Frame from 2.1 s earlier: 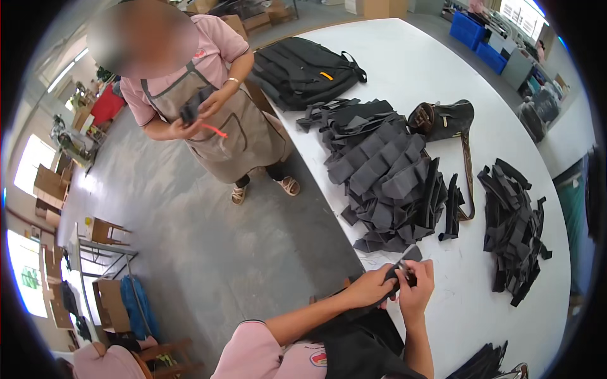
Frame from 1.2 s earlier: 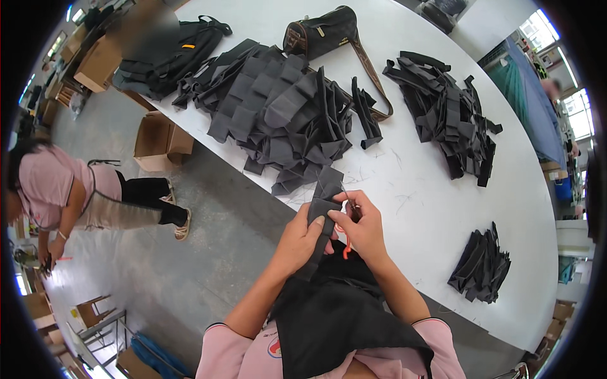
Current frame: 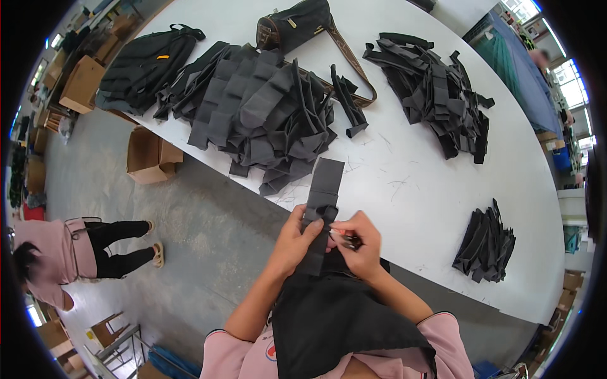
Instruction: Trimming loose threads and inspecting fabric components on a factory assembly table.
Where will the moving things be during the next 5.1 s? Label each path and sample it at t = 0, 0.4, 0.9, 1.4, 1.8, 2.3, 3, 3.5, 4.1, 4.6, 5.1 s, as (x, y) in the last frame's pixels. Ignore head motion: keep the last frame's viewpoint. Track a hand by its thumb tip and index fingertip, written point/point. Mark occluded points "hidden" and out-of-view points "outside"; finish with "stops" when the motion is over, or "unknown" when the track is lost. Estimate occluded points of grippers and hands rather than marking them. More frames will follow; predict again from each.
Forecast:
dark gray stitched fabric strip: (320, 214) (315, 214) (314, 217) (314, 217) (314, 217) (313, 216) (316, 216) (318, 217) (319, 215) (310, 212) (304, 199)
thread snips with orange cord: (349, 241) (356, 212) (347, 206) (349, 205) (348, 207) (352, 206) (332, 206) (331, 206) (332, 209) (354, 196) (339, 221)
left hand: (320, 215)/(317, 208) (319, 219)/(315, 199) (317, 221)/(317, 209) (316, 220)/(317, 209) (317, 222)/(316, 205) (316, 221)/(312, 199) (317, 226)/(311, 199) (320, 228)/(314, 201) (317, 230)/(310, 200) (312, 214)/(318, 206) (299, 202)/(309, 197)
right hand: (331, 239)/(334, 227) (352, 216)/(358, 201) (351, 209)/(352, 198) (348, 209)/(350, 198) (350, 211)/(352, 200) (346, 212)/(349, 198) (337, 213)/(333, 194) (341, 214)/(331, 194) (343, 211)/(334, 194) (350, 203)/(350, 188) (337, 227)/(340, 211)

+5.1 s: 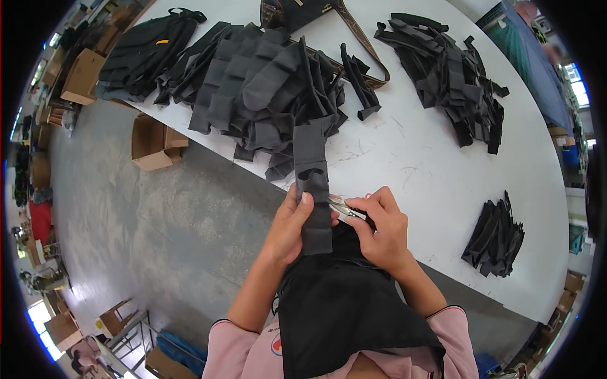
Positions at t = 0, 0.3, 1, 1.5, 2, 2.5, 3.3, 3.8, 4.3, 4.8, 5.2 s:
dark gray stitched fabric strip: (313, 186) (312, 187) (308, 187) (311, 189) (313, 190) (322, 209) (323, 224) (323, 226) (326, 220) (322, 201) (302, 184)
thread snips with orange cord: (350, 210) (341, 211) (349, 209) (343, 212) (346, 210) (335, 208) (339, 218) (338, 220) (340, 221) (339, 245) (347, 221)
left hand: (307, 189)/(319, 183) (304, 190)/(314, 182) (304, 195)/(311, 186) (308, 193)/(314, 188) (308, 193)/(318, 191) (322, 207)/(323, 200) (325, 228)/(332, 214) (329, 230)/(336, 218) (329, 228)/(334, 212) (323, 214)/(320, 190) (296, 185)/(303, 177)
right hand: (348, 216)/(352, 200) (343, 219)/(343, 201) (344, 216)/(346, 198) (341, 218)/(343, 201) (344, 213)/(344, 202) (329, 215)/(329, 196) (342, 225)/(338, 211) (345, 224)/(338, 213) (348, 225)/(340, 213) (338, 236)/(331, 232) (341, 232)/(345, 213)

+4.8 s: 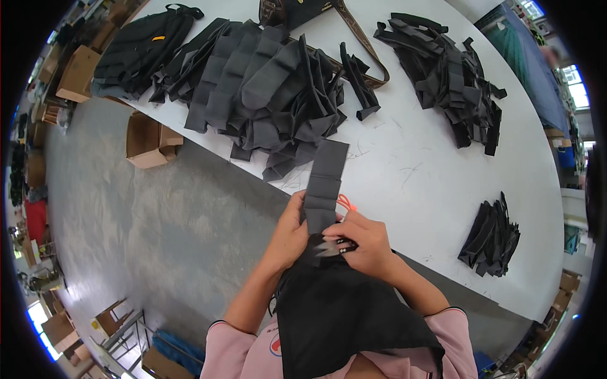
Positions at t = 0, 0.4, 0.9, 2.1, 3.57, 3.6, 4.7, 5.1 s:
dark gray stitched fabric strip: (322, 202) (301, 184) (295, 181) (284, 184) (283, 183) (282, 183) (291, 181) (295, 186)
thread snips with orange cord: (339, 246) (346, 222) (335, 245) (343, 246) (329, 250) (332, 249) (347, 237) (325, 267)
left hand: (322, 215)/(319, 190) (295, 185)/(302, 177) (289, 179)/(295, 173) (276, 183)/(283, 178) (271, 182)/(284, 178) (271, 182)/(284, 178) (286, 183)/(295, 174) (292, 179)/(298, 169)
right hand: (338, 238)/(331, 234) (340, 234)/(345, 214) (333, 251)/(337, 239) (340, 249)/(346, 240) (326, 256)/(329, 245) (326, 257)/(330, 245) (334, 249)/(332, 223) (327, 255)/(318, 251)

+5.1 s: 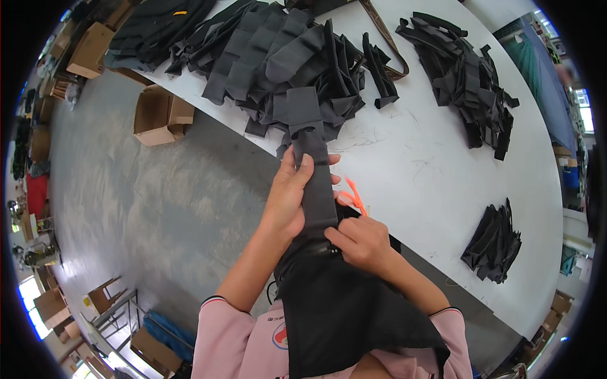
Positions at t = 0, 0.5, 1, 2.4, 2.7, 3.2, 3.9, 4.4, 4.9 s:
dark gray stitched fabric strip: (313, 161) (313, 164) (316, 163) (337, 191) (343, 201) (345, 207) (331, 209) stops
thread snips with orange cord: (336, 248) (353, 216) (353, 210) (355, 203) (395, 170) (376, 155) (376, 205) (376, 206) (367, 207)
left hand: (311, 152)/(316, 145) (310, 154)/(312, 144) (313, 156)/(315, 146) (336, 213)/(330, 172) (339, 210)/(326, 189) (343, 225)/(342, 205) (337, 202)/(340, 189) (339, 204)/(344, 189) (340, 209)/(342, 195)
right hand: (338, 236)/(330, 230) (354, 222)/(359, 207) (356, 219)/(359, 206) (352, 210)/(349, 190) (375, 168)/(373, 173) (364, 155)/(365, 161) (369, 212)/(376, 199) (371, 209)/(376, 198) (361, 214)/(370, 202)

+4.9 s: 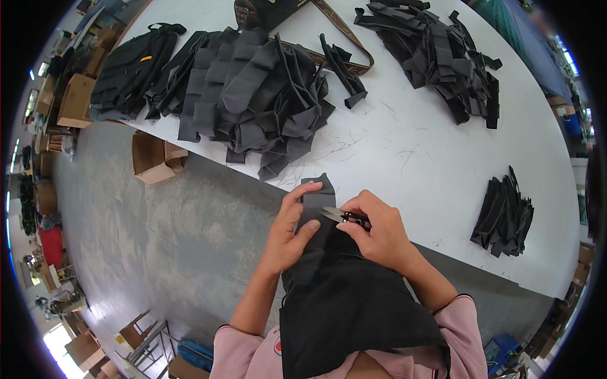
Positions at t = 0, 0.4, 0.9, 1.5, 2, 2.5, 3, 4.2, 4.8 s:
dark gray stitched fabric strip: (316, 226) (316, 226) (319, 228) (320, 230) (319, 229) (322, 229) (322, 227) (338, 202) (336, 205)
thread snips with orange cord: (346, 217) (339, 217) (351, 223) (348, 220) (350, 226) (347, 225) (351, 212) (367, 194) (360, 207)
left hand: (320, 223)/(321, 209) (321, 226)/(321, 217) (323, 225)/(323, 214) (324, 232)/(329, 214) (324, 231)/(317, 228) (327, 233)/(323, 227) (322, 217)/(322, 217) (326, 207)/(326, 204) (327, 209)/(329, 206)
right hand: (342, 224)/(348, 211) (337, 224)/(345, 212) (349, 230)/(356, 219) (346, 226)/(350, 218) (346, 232)/(355, 221) (345, 231)/(352, 220) (348, 217)/(353, 208) (353, 201)/(355, 198) (362, 212)/(365, 200)

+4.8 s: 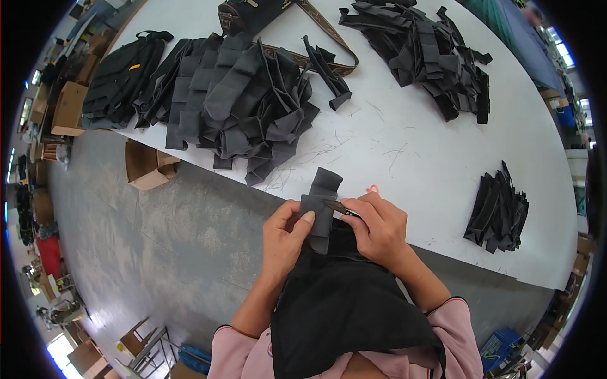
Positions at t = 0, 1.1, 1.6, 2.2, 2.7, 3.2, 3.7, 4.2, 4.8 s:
dark gray stitched fabric strip: (320, 208) (321, 218) (315, 224) (319, 225) (320, 222) (324, 233) (335, 210) (319, 211) (315, 217)
thread snips with orange cord: (343, 209) (342, 206) (344, 213) (351, 219) (348, 241) (348, 247) (355, 181) (359, 229) (351, 231)
left hand: (311, 213)/(313, 209) (318, 219)/(319, 218) (297, 202)/(315, 215) (302, 205)/(316, 214) (305, 212)/(320, 218) (318, 218)/(321, 231) (329, 212)/(331, 204) (319, 198)/(324, 191) (316, 202)/(323, 199)
right hand: (346, 215)/(348, 202) (321, 222)/(325, 211) (339, 220)/(342, 206) (347, 223)/(348, 210) (336, 242)/(325, 216) (348, 245)/(331, 226) (339, 187)/(342, 193) (351, 235)/(357, 221) (351, 237)/(353, 224)

